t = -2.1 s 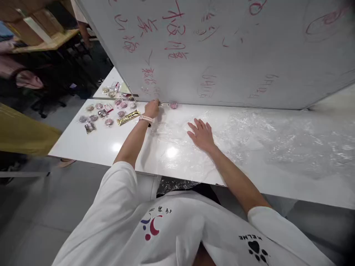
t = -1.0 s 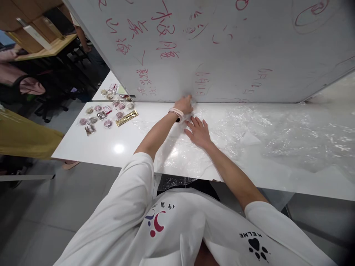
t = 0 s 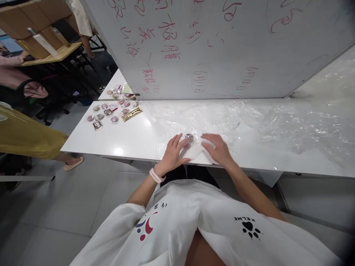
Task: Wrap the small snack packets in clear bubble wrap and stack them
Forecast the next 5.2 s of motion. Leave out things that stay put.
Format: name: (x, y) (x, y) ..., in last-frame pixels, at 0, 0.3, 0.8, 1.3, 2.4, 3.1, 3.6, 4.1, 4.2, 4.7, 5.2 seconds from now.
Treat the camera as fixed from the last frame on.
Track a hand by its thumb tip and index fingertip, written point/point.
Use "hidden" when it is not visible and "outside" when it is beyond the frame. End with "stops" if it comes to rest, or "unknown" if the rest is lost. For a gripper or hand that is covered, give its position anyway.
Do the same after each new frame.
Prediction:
small round pink and brown snack packets: (187, 140) (187, 146) (187, 146) (180, 143) (184, 142) (177, 139) (176, 140) (186, 139) (187, 138) (180, 144) (185, 138)
clear bubble wrap sheet: (191, 129) (190, 135) (189, 134) (185, 132) (184, 132) (181, 133) (183, 135) (196, 133) (197, 133) (182, 138) (185, 135)
left hand: (192, 157)/(190, 137) (172, 161)/(176, 161) (167, 144)/(166, 151) (162, 143)/(162, 145) (180, 148)/(181, 141) (160, 137)/(152, 129) (168, 129)/(169, 126) (188, 144)/(188, 133) (188, 143)/(188, 133) (180, 148)/(183, 139) (181, 135)/(181, 134)
right hand: (204, 135)/(200, 129) (204, 161)/(202, 158) (208, 141)/(207, 144) (185, 154)/(181, 143) (188, 147)/(186, 140) (182, 145)/(178, 137) (183, 144)/(177, 137) (210, 150)/(209, 149) (211, 147)/(211, 142) (183, 151)/(180, 140) (190, 135)/(188, 131)

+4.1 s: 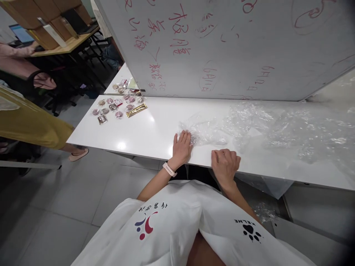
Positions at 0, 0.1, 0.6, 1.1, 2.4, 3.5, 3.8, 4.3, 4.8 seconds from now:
small round pink and brown snack packets: (190, 138) (190, 138) (183, 143) (188, 137) (209, 143) hidden hidden hidden hidden
clear bubble wrap sheet: (200, 133) (201, 134) (186, 137) (188, 135) (208, 143) hidden hidden hidden hidden
clear bubble wrap sheet: (244, 124) (244, 124) (244, 124) (244, 124) (244, 124) (244, 124) (244, 124) (257, 129) (307, 62)
left hand: (191, 143)/(191, 133) (191, 143)/(192, 133) (182, 148)/(186, 139) (184, 134)/(184, 133) (212, 142)/(200, 134) (192, 147)/(197, 144) (192, 148)/(197, 144) (193, 148)/(196, 146) (212, 143)/(206, 131)
right hand: (213, 152)/(212, 150) (214, 149)/(215, 144) (185, 150)/(183, 139) (193, 134)/(192, 131) (215, 144)/(209, 135) unknown

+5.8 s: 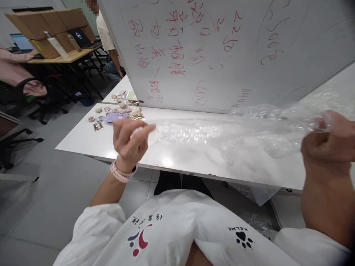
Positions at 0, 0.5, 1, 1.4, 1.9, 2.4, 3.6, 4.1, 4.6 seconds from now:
clear bubble wrap sheet: (222, 137) (195, 152) (190, 151) (188, 149) (195, 145) (195, 145) (195, 145) (195, 145) (199, 144)
flat purple packets: (115, 117) (115, 117) (115, 117) (115, 117) (119, 127) (109, 124) (197, 157) (196, 153) (200, 154)
clear bubble wrap sheet: hidden (264, 132) (253, 134) (253, 130) stops
left hand: (149, 129)/(153, 127) (168, 175)/(170, 177) (176, 148)/(172, 137) (180, 138)/(178, 129) (128, 131)/(118, 124) (106, 120)/(104, 120) (201, 148)/(199, 148) (188, 161)/(183, 148) (178, 173)/(184, 168)

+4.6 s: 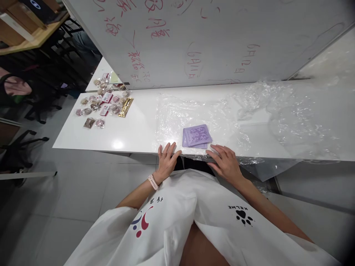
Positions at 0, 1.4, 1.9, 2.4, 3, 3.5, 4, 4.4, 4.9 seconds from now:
clear bubble wrap sheet: (195, 126) (191, 122) (195, 121) (193, 117) (193, 119) (191, 118) (192, 121) (196, 123) (191, 122)
flat purple packets: (196, 136) (195, 134) (192, 135) (188, 123) (191, 126) (188, 121) stops
left hand: (175, 157)/(180, 152) (194, 138)/(195, 130) (189, 131)/(194, 129) (179, 110)/(183, 106) (193, 128)/(189, 123) (186, 117)/(187, 114) (172, 111)/(172, 110) (200, 125)/(203, 118) (200, 131)/(202, 124)
right hand: (209, 160)/(207, 152) (209, 127)/(206, 126) (194, 142)/(191, 134) (190, 114)/(191, 118) (194, 130)/(190, 123) (190, 120)/(187, 113) (187, 127)/(183, 118) (197, 133)/(190, 129) (196, 125)/(189, 119)

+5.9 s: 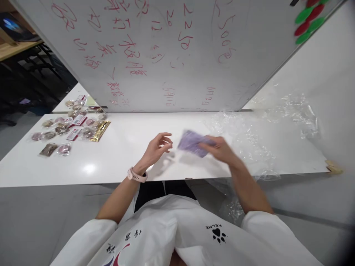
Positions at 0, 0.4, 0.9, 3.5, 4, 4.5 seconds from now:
clear bubble wrap sheet: (194, 143) (275, 106) hidden (248, 109) stops
flat purple packets: (194, 143) (275, 106) hidden (248, 109) stops
clear bubble wrap sheet: (227, 129) (227, 129) (227, 129) (173, 148) (177, 147) (173, 150)
left hand: (170, 146)/(171, 140) (151, 163)/(150, 156) (151, 164)/(153, 157) (161, 145)/(164, 149) (146, 151)/(147, 155) (154, 160)/(151, 162)
right hand: (203, 141)/(201, 141) (280, 100)/(280, 100) unknown

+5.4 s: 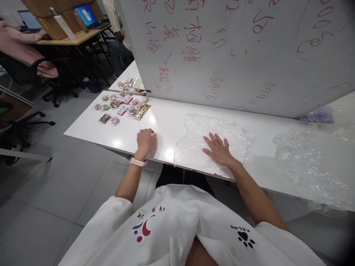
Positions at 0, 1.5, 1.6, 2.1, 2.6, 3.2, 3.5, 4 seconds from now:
long gold stick packet: (143, 112) (129, 99) (130, 94) (137, 85) (129, 78) (145, 127) (167, 138) (217, 143)
gold and red stick packet: (140, 92) (140, 92) (140, 92) (139, 90) (138, 88) (161, 133) (167, 133) (213, 147)
left hand: (157, 134)/(156, 133) (131, 102)/(130, 103) (133, 98)/(133, 100) (145, 90)/(142, 90) (136, 87)/(135, 88) (149, 133)/(145, 133) (161, 136)/(164, 130) (193, 141)/(196, 140)
right hand: (203, 149)/(203, 137) (203, 148)/(204, 138) (203, 148)/(204, 138) (204, 148)/(204, 136) (204, 148)/(203, 136) (202, 148)/(203, 137) (204, 152)/(205, 139) (199, 171)/(199, 155)

